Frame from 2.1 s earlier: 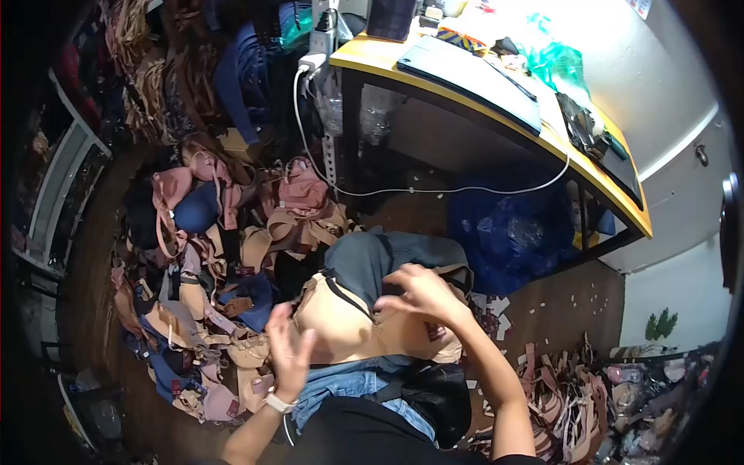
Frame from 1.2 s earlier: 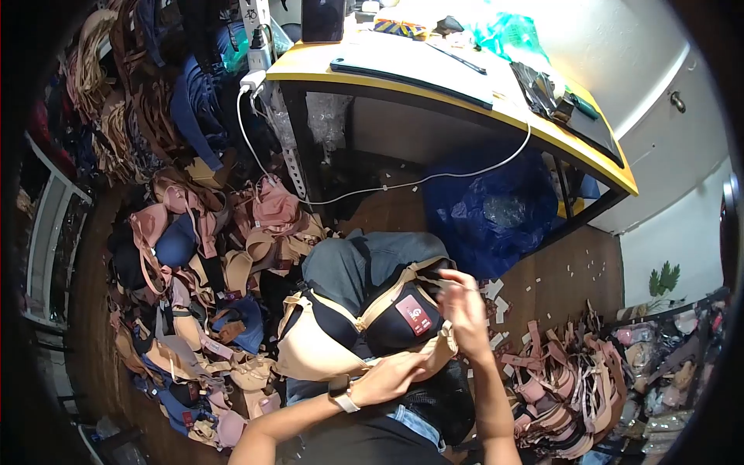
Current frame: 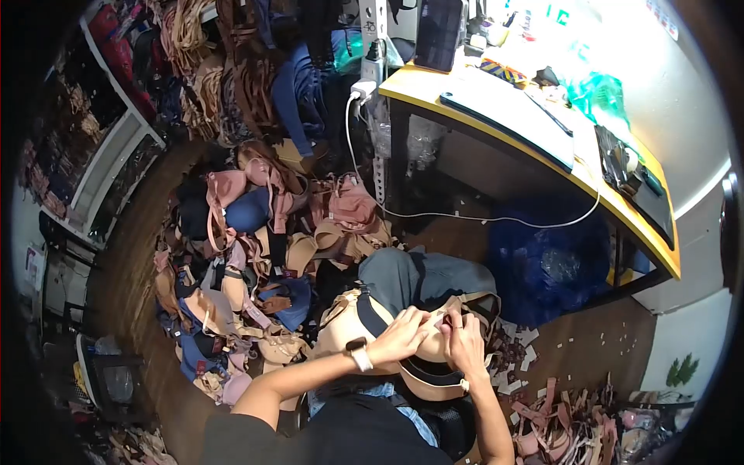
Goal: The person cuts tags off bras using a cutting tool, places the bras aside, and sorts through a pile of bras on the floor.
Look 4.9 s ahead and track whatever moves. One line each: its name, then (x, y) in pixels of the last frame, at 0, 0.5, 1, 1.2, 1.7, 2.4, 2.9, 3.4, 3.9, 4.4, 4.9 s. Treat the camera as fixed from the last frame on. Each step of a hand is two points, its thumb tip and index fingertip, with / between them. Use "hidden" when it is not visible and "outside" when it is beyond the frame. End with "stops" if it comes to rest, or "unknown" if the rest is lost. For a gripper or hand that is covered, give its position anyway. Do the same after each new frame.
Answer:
thread snips: hidden hidden hidden hidden hidden hidden hidden hidden hidden (522, 155) (451, 345)
maroon paper tag: (448, 322) (503, 317) hidden hidden hidden hidden hidden hidden hidden hidden hidden
maroon paper tag: hidden (446, 329) (450, 329) (493, 318) hidden hidden hidden hidden hidden hidden hidden
left hand: (427, 333)/(428, 318) (439, 370)/(451, 363) (441, 340)/(446, 338) (436, 362)/(451, 359) (444, 324)/(446, 320) (440, 314)/(441, 315) (444, 320)/(448, 314) (431, 341)/(440, 337) (441, 335)/(448, 327) (438, 341)/(445, 329) (438, 329)/(442, 322)
right hand: (441, 330)/(451, 310) (515, 306)/(503, 298) (446, 338)/(452, 318) (505, 302)/(493, 296) (452, 323)/(456, 312) (449, 311)/(460, 299) (448, 298)/(450, 287) (497, 293)/(488, 300) (597, 195)/(601, 185) (530, 171)/(530, 160) (455, 356)/(460, 342)

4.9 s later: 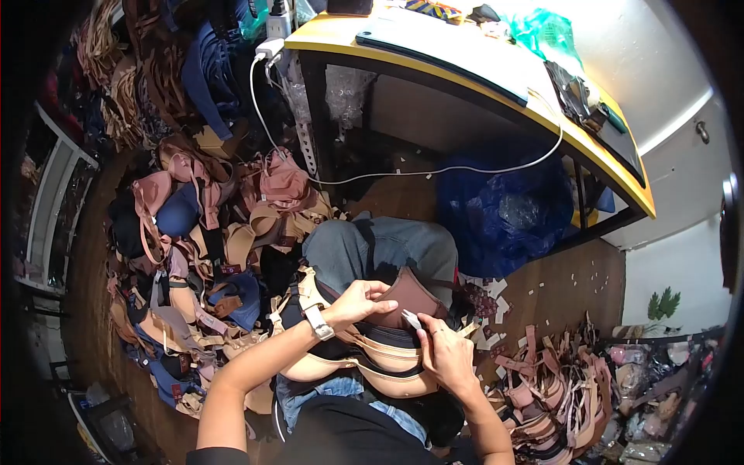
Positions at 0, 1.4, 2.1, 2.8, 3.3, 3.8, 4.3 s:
thread snips: (414, 322) (412, 318) (439, 272) (411, 293) (495, 303) (414, 322) (411, 318)
left hand: (396, 306)/(399, 295) (392, 298)/(396, 295) (403, 317)/(409, 308) (400, 317)/(407, 313) (409, 319)/(415, 314) (400, 299)/(401, 294) (399, 299)/(399, 300)
right hand: (421, 334)/(424, 316) (417, 326)/(421, 314) (424, 281)/(421, 270) (406, 304)/(406, 299) (489, 300)/(497, 292) (419, 333)/(426, 315) (414, 329)/(422, 313)

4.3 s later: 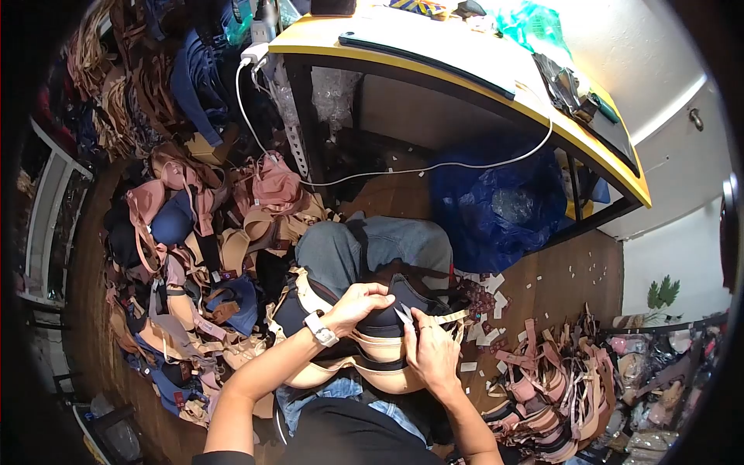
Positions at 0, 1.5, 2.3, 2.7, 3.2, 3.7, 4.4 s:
thread snips: (406, 317) (489, 312) (408, 323) (409, 321) (449, 311) (419, 308) hidden
left hand: (393, 299)/(394, 299) (398, 319)/(394, 327) (395, 304)/(396, 303) (396, 303)/(398, 303) (402, 316)/(404, 306) (397, 333)/(412, 326) (407, 336)/(414, 332)
right hand: (410, 328)/(416, 312) (475, 307)/(486, 303) (411, 333)/(419, 315) (412, 332)/(420, 315) (435, 305)/(435, 293) (416, 317)/(410, 310) (467, 310)/(469, 298)

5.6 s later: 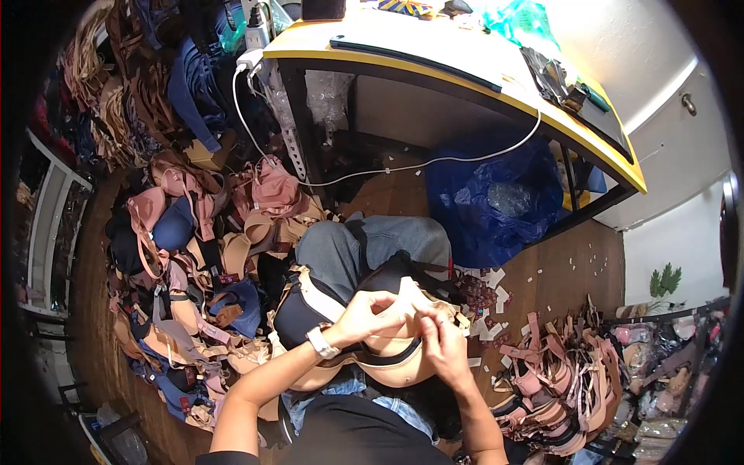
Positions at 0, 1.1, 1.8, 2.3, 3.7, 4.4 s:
thread snips: (423, 319) (496, 314) (409, 333) (427, 323) (407, 338) (409, 330)
left hand: (404, 314)/(406, 307) (406, 337)/(407, 339) (394, 308)/(396, 309) (405, 328)/(408, 319) (397, 310)/(396, 316) (396, 313)/(400, 311)
right hand: (424, 322)/(423, 312) (480, 308)/(499, 298) (409, 342)/(417, 327) (428, 323)/(427, 310) (403, 349)/(412, 327) (411, 339)/(416, 326)

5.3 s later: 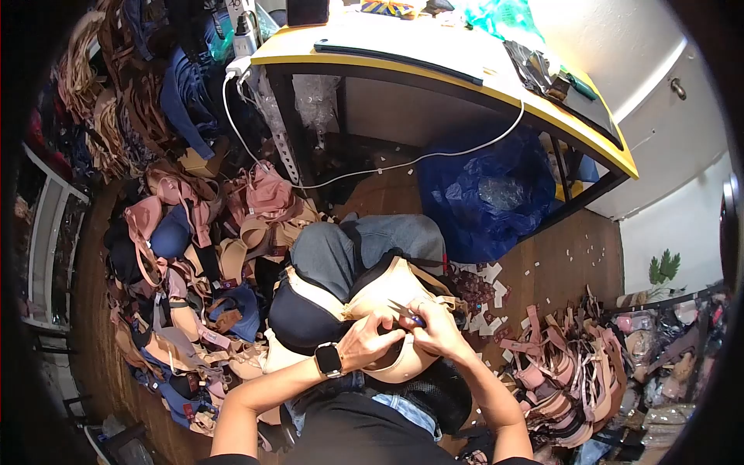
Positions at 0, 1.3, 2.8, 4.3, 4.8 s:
stack of beige and black bras: (353, 323) (353, 319) (357, 309) (340, 314) (341, 314)
thread snips: (409, 315) (409, 335) hidden (407, 294) (412, 295)
left hand: (390, 342)/(403, 333) (393, 323)/(397, 316) (370, 337)/(350, 278) (394, 290)/(391, 267) (396, 292)/(391, 265)
right hand: (413, 322)/(410, 318) (413, 343)/(417, 331) (458, 340)/(454, 352) (413, 303)/(419, 285) (412, 306)/(425, 284)

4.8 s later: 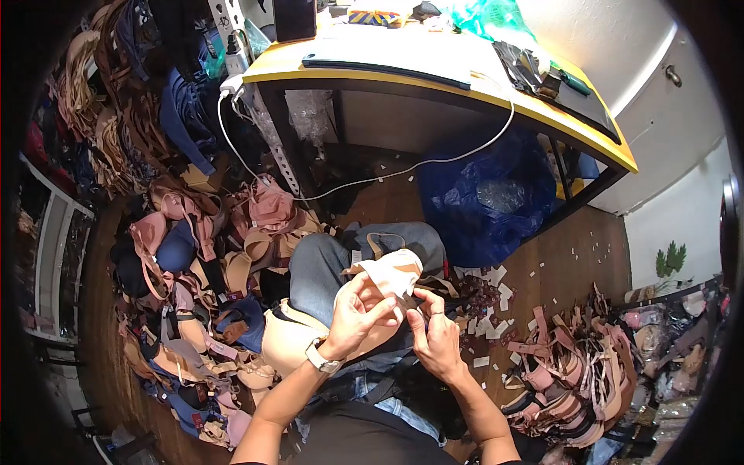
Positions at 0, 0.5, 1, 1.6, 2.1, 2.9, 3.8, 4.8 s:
thread snips: (409, 302) (405, 304) (413, 303) (425, 292) (436, 281) (409, 304) (471, 324) (437, 297)
left hand: (393, 300)/(387, 274) (393, 299)/(388, 271) (396, 301)/(389, 272) (429, 339)/(426, 327) (416, 320)/(412, 313) (392, 300)/(390, 280) (416, 312)/(405, 285) (394, 303)/(397, 295)
right hand: (410, 313)/(422, 291) (408, 311)/(421, 289) (412, 308)/(421, 292) (451, 307)/(454, 326) (423, 279)/(430, 250) (407, 306)/(418, 282) (465, 328)/(466, 316) (426, 296)/(435, 277)

